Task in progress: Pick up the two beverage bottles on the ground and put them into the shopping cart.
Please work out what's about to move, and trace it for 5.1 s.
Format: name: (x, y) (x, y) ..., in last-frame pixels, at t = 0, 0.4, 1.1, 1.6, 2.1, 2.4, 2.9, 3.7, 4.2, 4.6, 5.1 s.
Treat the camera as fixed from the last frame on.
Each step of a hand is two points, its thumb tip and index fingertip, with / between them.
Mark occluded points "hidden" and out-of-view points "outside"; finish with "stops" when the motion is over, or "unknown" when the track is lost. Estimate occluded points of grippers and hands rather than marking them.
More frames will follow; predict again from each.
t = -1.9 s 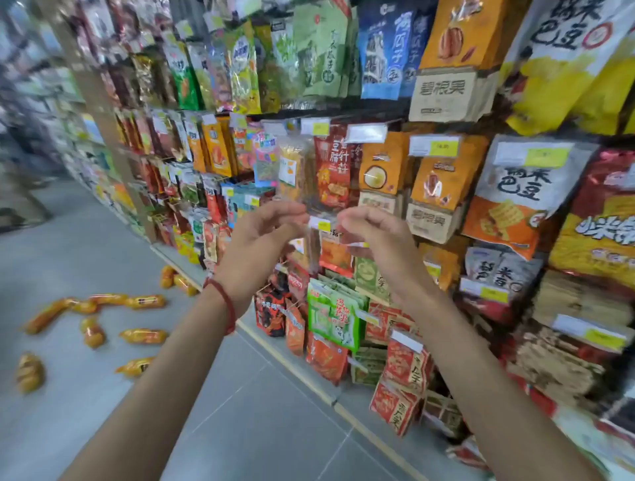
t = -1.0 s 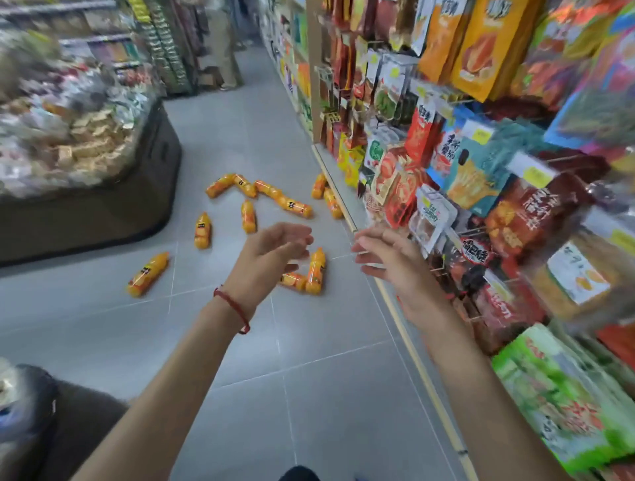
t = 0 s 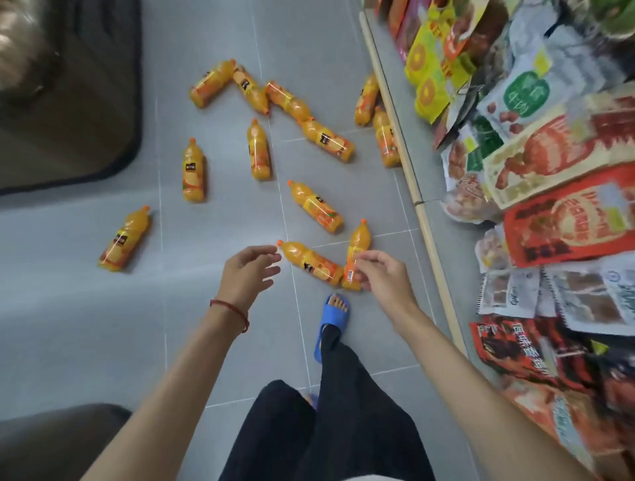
orange juice bottle: (312, 263) (312, 263) (309, 260) (306, 265) (292, 264) (273, 262) (261, 311) outside outside outside hidden
left hand: (271, 259)/(278, 252) (274, 243)/(276, 243) (298, 248)/(289, 255) (298, 249)/(286, 258) (275, 243)/(261, 258) (245, 236)/(232, 252) (206, 301)/(181, 336) outside outside unknown
right hand: (358, 264)/(355, 260) (332, 246)/(329, 247) (312, 278)/(324, 258) (322, 283)/(321, 258) (314, 279)/(310, 249) (298, 280)/(291, 240) (312, 323)/(273, 273) outside outside outside outside

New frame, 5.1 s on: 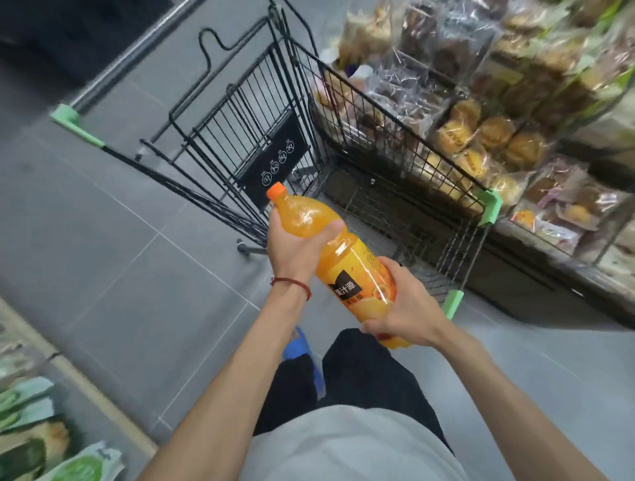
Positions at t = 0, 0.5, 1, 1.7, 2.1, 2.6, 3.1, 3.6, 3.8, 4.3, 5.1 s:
orange juice bottle: (342, 261) (343, 176) (328, 198) (308, 206) (307, 204) (305, 200) (305, 202) (305, 202) (305, 202) hidden hidden
left hand: (343, 222)/(297, 205) (352, 139)/(320, 129) (344, 172)/(331, 158) (332, 193)/(328, 173) (326, 190)/(324, 168) (319, 190)/(322, 180) (344, 220)/(355, 212) (430, 365)/(449, 364) (505, 447)/(523, 448) outside outside
right hand: (358, 329)/(371, 260) (344, 225)/(368, 191) (312, 227)/(342, 219) (279, 217)/(308, 227) (278, 215)/(306, 224) (313, 203)/(323, 208) (349, 230)/(360, 226) (431, 407)/(447, 403) outside outside outside

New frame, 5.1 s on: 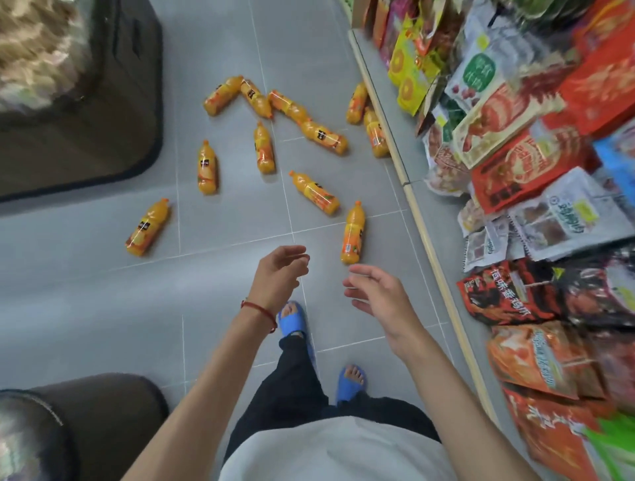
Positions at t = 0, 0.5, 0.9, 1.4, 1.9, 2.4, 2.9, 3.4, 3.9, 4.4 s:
orange juice bottle: (353, 233) (353, 233) (353, 233) (353, 233) (354, 234) (350, 242) (349, 236) (363, 211) (377, 196) (381, 200)
left hand: (303, 263)/(307, 253) (321, 158)/(328, 155) (349, 152)/(351, 153) (345, 178)/(346, 182) (355, 208)/(348, 208) (365, 216)/(357, 214) (364, 203)/(352, 200) (386, 163)/(372, 162) (419, 131)/(410, 132) (445, 147)/(454, 138)
right hand: (352, 277)/(348, 269) (360, 183)/(359, 179) (376, 167)/(374, 165) (371, 191)/(372, 193) (352, 227)/(364, 234) (343, 237)/(359, 237) (347, 228)/(362, 226) (360, 194)/(373, 194) (368, 160)/(386, 172) (364, 146)/(384, 160)

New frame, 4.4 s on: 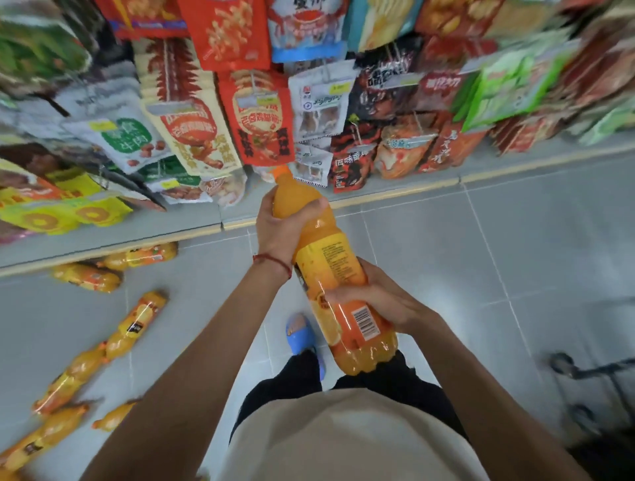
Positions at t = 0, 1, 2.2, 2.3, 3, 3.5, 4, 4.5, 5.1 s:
orange juice bottle: (328, 270) outside outside outside outside outside outside outside outside
left hand: (326, 204)/(292, 189) outside outside outside outside outside outside outside outside
right hand: (325, 299)/(323, 272) outside outside outside outside outside outside outside outside

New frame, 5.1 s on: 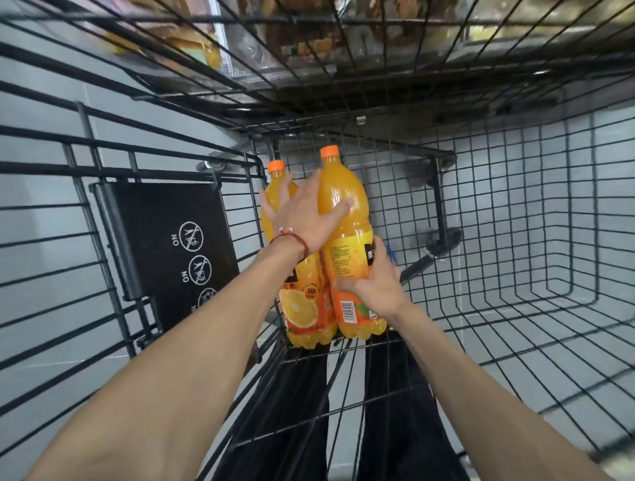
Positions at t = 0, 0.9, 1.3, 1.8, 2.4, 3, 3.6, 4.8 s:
left hand: (349, 197)/(321, 168) (538, 429)/(518, 346) outside outside outside outside outside outside
right hand: (330, 281)/(370, 237) outside outside outside outside outside outside outside

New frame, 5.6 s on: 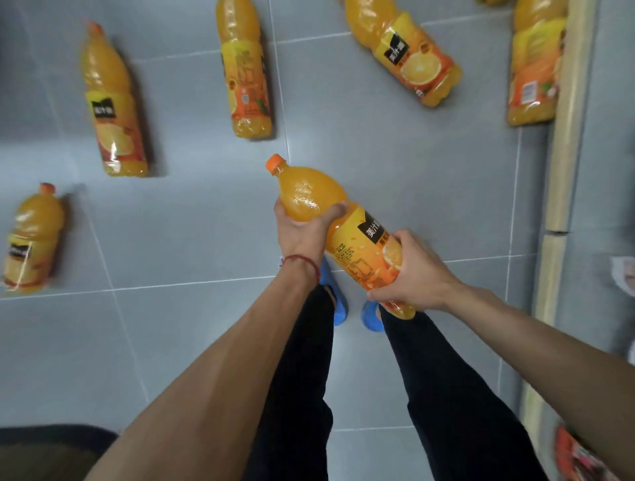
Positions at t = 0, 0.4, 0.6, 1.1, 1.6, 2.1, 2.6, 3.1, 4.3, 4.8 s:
orange juice bottle: (344, 233) (309, 336) outside hidden hidden outside outside outside outside outside
left hand: (349, 205)/(300, 193) (286, 302)/(187, 260) outside/(20, 445) unknown
right hand: (368, 299)/(388, 243) outside/(389, 330) outside/(396, 459) unknown

